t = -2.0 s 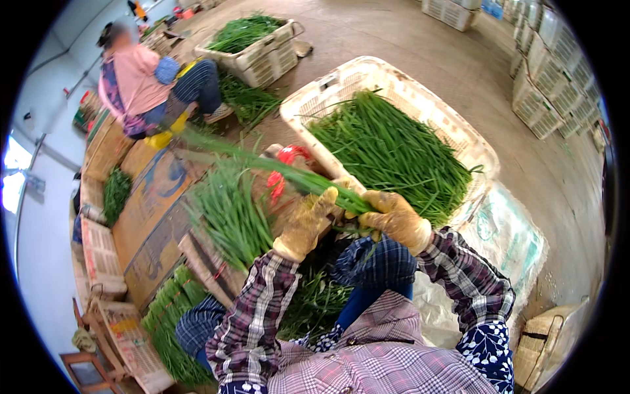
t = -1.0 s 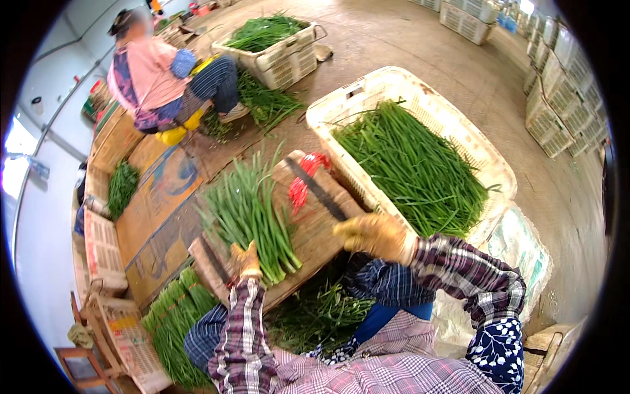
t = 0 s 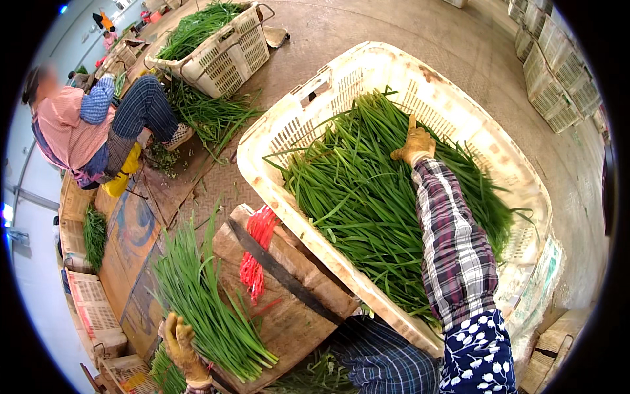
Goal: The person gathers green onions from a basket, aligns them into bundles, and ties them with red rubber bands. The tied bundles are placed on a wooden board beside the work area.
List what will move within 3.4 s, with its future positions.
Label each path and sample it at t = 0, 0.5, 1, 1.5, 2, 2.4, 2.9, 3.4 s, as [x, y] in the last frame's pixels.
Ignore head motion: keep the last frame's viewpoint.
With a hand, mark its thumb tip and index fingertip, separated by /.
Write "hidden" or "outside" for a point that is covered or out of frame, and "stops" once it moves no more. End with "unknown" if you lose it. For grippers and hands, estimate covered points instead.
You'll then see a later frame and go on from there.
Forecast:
handful of green onions: [408, 143] [385, 148] [383, 206] [372, 221] [428, 272] [385, 264] hidden outside
left hand: [176, 326]/[175, 315] [323, 201]/[278, 173] [350, 194]/[328, 176] [366, 212]/[326, 195] [452, 265]/[408, 218] [388, 244]/[368, 227] unknown
right hand: [397, 156]/[418, 120] [397, 176]/[407, 142] [391, 230]/[395, 185] [344, 181]/[344, 145] [426, 211]/[395, 222] [407, 243]/[391, 228] [501, 323]/[454, 303] [368, 393]/[321, 386]

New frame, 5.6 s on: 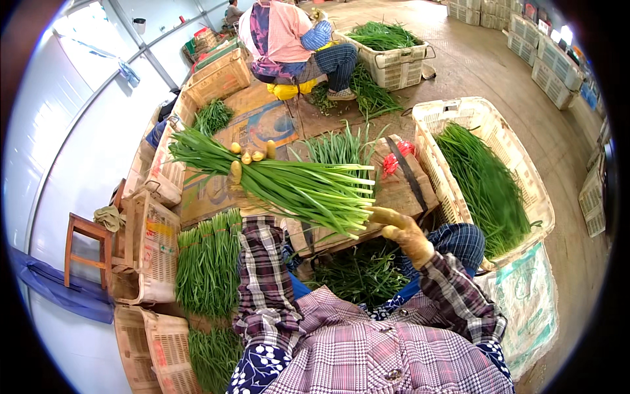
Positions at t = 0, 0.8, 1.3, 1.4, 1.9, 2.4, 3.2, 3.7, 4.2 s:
handful of green onions: [276, 179] [266, 168] [283, 161] [276, 163] [294, 164] [294, 186] [341, 182] hidden hidden
left hand: [235, 164]/[235, 146] [231, 150]/[232, 145] [263, 135]/[265, 135] [253, 138]/[256, 140] [280, 142]/[284, 144] [277, 158]/[281, 153] [332, 154]/[320, 167] [347, 177]/[334, 158] [358, 198]/[360, 187]
right hand: [382, 225]/[374, 216] [396, 232]/[394, 218] [369, 233]/[362, 224] [377, 253]/[369, 244] [354, 227]/[345, 212] [383, 250]/[382, 215] [349, 204]/[366, 185] [359, 200]/[368, 195] [379, 180]/[377, 176]

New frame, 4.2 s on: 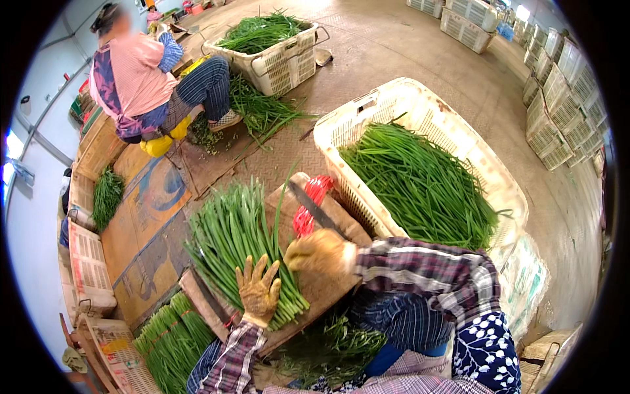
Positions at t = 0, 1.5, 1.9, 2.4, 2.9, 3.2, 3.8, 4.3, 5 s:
handful of green onions: hidden [380, 155] [456, 144] [391, 228] [370, 271] [365, 256] [299, 222] [283, 223] [185, 360]
left hand: [280, 281]/[277, 265] [278, 288]/[277, 271] [292, 271]/[284, 253] [344, 240]/[387, 236] [359, 305]/[369, 274] [380, 313]/[335, 255] [327, 271]/[304, 235] [315, 280]/[306, 235] [140, 365]/[129, 317]
right hand: [297, 264]/[293, 255] [379, 159]/[381, 144] [449, 133]/[458, 118] [386, 297]/[364, 292] [424, 307]/[420, 277] [366, 298]/[364, 252] [326, 284]/[324, 229] [305, 276]/[294, 239] [314, 381]/[300, 361]

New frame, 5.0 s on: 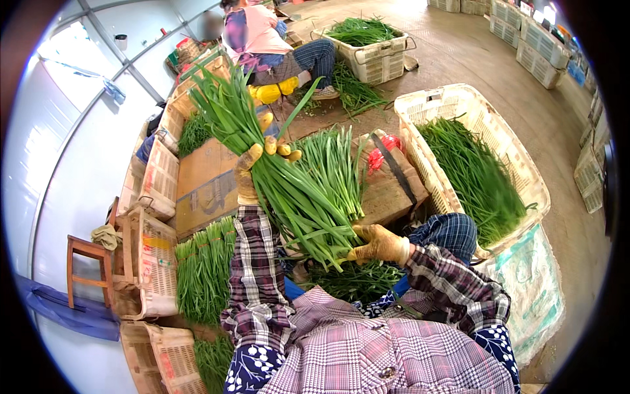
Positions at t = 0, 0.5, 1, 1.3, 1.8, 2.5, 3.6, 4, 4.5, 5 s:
handful of green onions: [276, 177] [223, 198] [250, 196] [234, 199] [260, 184] [263, 177] [274, 170] [259, 173] [251, 181] [252, 199]
left hand: [256, 148]/[271, 120] [184, 174]/[185, 148] [209, 171]/[212, 147] [189, 187]/[190, 170] [217, 160]/[219, 146] [219, 146]/[220, 143] [228, 144]/[229, 141] [207, 154]/[210, 150] [199, 175]/[199, 165] [197, 190]/[196, 176]
right hand: [350, 257]/[344, 242] [379, 250]/[372, 223] [343, 225]/[340, 215] [400, 235]/[396, 224] [351, 218]/[350, 206] [360, 243]/[357, 239] [345, 231]/[338, 231] [361, 243]/[356, 223] [370, 238]/[367, 224] [362, 218]/[364, 218]

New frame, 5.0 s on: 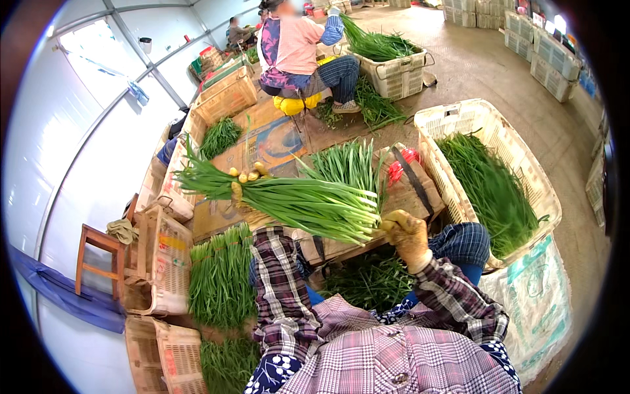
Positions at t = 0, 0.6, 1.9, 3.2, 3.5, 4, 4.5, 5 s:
handful of green onions: [283, 199] [283, 209] [294, 203] [344, 187] hidden hidden hidden hidden
large bundle of green onions: [349, 169] [349, 169] [349, 169] [349, 169] [324, 156] [312, 133] [319, 150] [316, 148]
left hand: [231, 186]/[231, 173] [231, 193]/[230, 180] [256, 183]/[265, 167] [329, 157]/[333, 160] [300, 158]/[297, 162] [328, 252]/[325, 251] [340, 273]/[341, 270] [325, 236]/[322, 229]
right hand: [387, 224]/[388, 224] [384, 236]/[372, 224] [379, 247]/[374, 220] [338, 217]/[331, 212] [340, 213]/[335, 212] [338, 211]/[329, 208] [348, 214]/[342, 221] [347, 212]/[343, 219]

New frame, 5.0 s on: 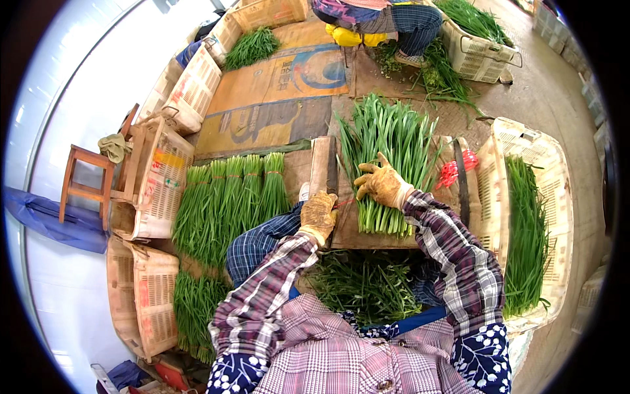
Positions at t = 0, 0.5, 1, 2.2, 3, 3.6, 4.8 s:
large bundle of green onions: [387, 164] [386, 166] [387, 165] [390, 167] [376, 160] [415, 190] [411, 179]
red rubber band: [343, 203] [351, 197] hidden hidden hidden hidden [363, 187]
left hand: [336, 212]/[335, 203] [346, 199]/[343, 196] [357, 191]/[358, 192] [359, 181]/[356, 186] [355, 180]/[348, 184] [368, 210]/[364, 197] [361, 205]/[353, 176]
right hand: [371, 194]/[363, 201] [369, 193]/[351, 193] [363, 194]/[354, 188] [427, 207]/[427, 209] [362, 199]/[362, 204] [377, 205]/[377, 212] [361, 203]/[365, 178]

